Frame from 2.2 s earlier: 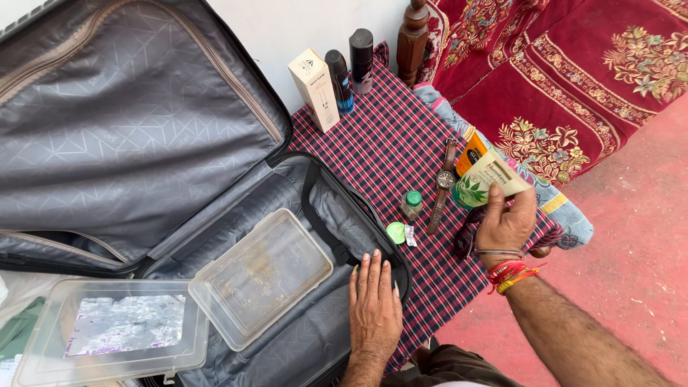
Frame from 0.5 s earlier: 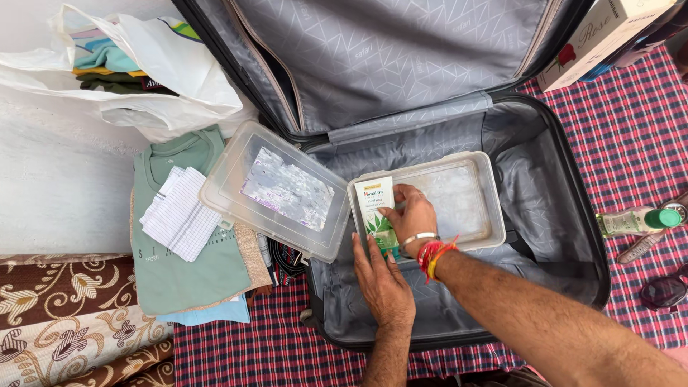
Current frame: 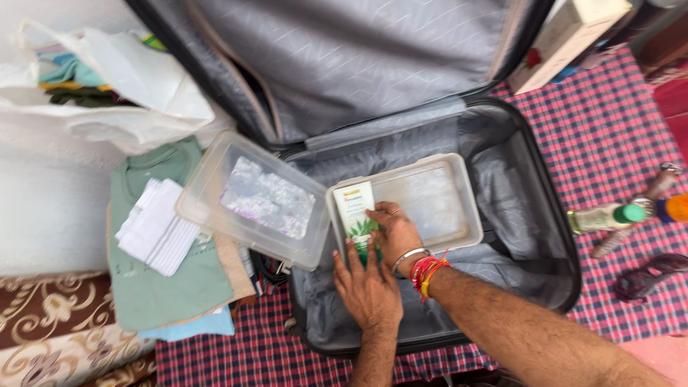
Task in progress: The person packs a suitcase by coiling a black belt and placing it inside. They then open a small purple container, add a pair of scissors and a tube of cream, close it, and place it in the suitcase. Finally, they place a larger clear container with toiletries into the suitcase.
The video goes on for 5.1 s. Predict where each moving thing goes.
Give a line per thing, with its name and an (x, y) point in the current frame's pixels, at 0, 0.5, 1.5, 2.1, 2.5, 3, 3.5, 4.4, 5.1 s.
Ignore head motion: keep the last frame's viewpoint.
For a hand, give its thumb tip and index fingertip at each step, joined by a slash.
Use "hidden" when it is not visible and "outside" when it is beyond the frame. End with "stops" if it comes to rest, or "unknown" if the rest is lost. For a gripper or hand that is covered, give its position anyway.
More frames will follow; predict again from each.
orange sunscreen tube: (673, 210) (673, 210) (476, 174) (387, 210) stops
small silver foil packet: (570, 246) (570, 246) (570, 246) (570, 246) (570, 246) (570, 246) (570, 246) hidden (424, 226)
left hand: (384, 262)/(368, 241) (390, 259)/(375, 238) (391, 258)/(377, 238) (385, 258)/(373, 240) (390, 259)/(377, 236) (412, 254)/(394, 225) (413, 251)/(395, 226) (411, 252)/(398, 226) (413, 252)/(401, 227)
right hand: (373, 234)/(367, 211) (658, 208)/outside (487, 192)/(489, 177) (389, 208)/(399, 198) (388, 219)/(399, 195) (414, 241)/(403, 216) (417, 248)/(408, 227) (585, 249)/(587, 242) (437, 233)/(432, 224)

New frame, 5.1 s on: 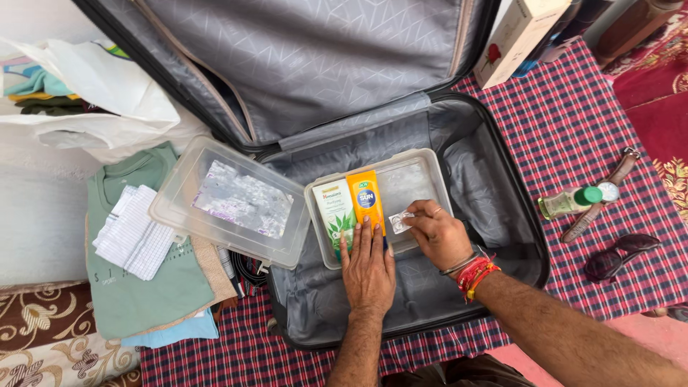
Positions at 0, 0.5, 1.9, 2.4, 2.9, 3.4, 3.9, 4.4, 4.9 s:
small silver foil packet: (401, 221) (397, 229) (390, 233) stops
small round green jar: hidden hidden (531, 218) (567, 259) (405, 224) (409, 223) (416, 226) stops
left hand: (390, 247)/(377, 224) (397, 251)/(391, 230) (406, 249)/(398, 240) (402, 249)/(394, 239) (397, 247)/(390, 234) (400, 247)/(396, 236) stops
right hand: (411, 227)/(406, 219) (401, 236)/(400, 227) (527, 241)/(530, 217) (541, 264)/(575, 235) (397, 234)/(411, 213) (404, 232)/(416, 211) (562, 209)/(567, 205) (663, 251)/(675, 252) (585, 206)/(625, 210)

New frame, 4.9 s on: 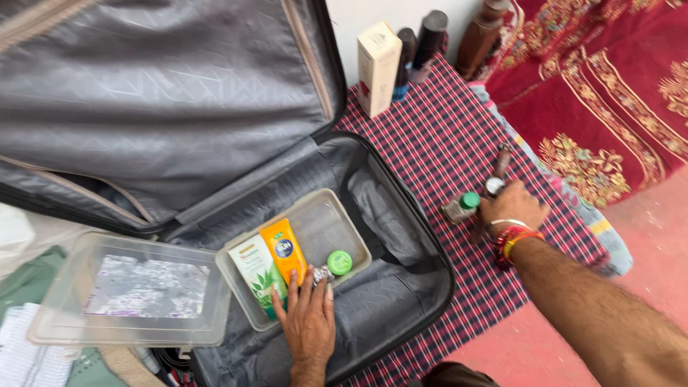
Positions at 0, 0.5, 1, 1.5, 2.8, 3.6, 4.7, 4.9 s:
wristwatch with brown strap: (495, 186) (504, 160) (504, 136) (337, 235) (326, 212) (329, 211) stops
left hand: (330, 292)/(323, 278) (328, 293)/(322, 278) (325, 290)/(315, 272) (311, 258)/(290, 234) (327, 245)/(329, 221) (333, 246)/(328, 216) (374, 274)/(368, 251) (372, 273)/(367, 251)
right hand: (480, 202)/(511, 197) (505, 166)/(509, 161) (508, 144)/(507, 139) (338, 248)/(332, 237) (333, 235)/(331, 224) (351, 280)/(344, 255) (447, 217)/(479, 192) (443, 209)/(463, 195)

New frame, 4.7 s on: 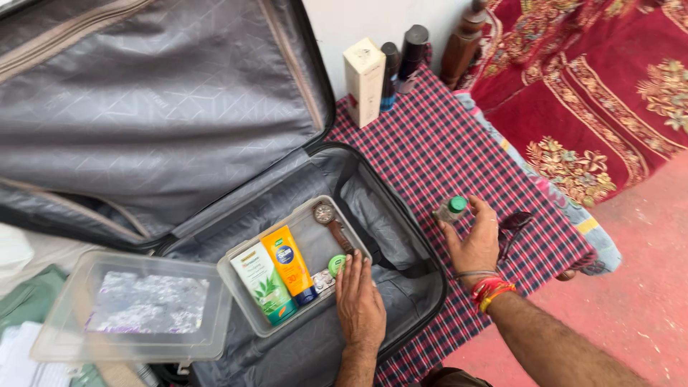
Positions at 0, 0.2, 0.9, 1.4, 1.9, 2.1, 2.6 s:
small clear bottle with green cap: (451, 210) (451, 210) (376, 258) (338, 263) (311, 249) stops
left hand: (372, 282)/(366, 259) (371, 281)/(365, 260) (394, 264)/(372, 237) (356, 276)/(323, 259) (326, 285)/(291, 264) (328, 286)/(295, 265) (322, 279)/(297, 261)
right hand: (443, 223)/(474, 197) (439, 214)/(458, 200) (370, 248)/(370, 219) (330, 271)/(346, 230) (308, 255)/(313, 226) (308, 254)/(310, 231) (310, 258)/(316, 238)

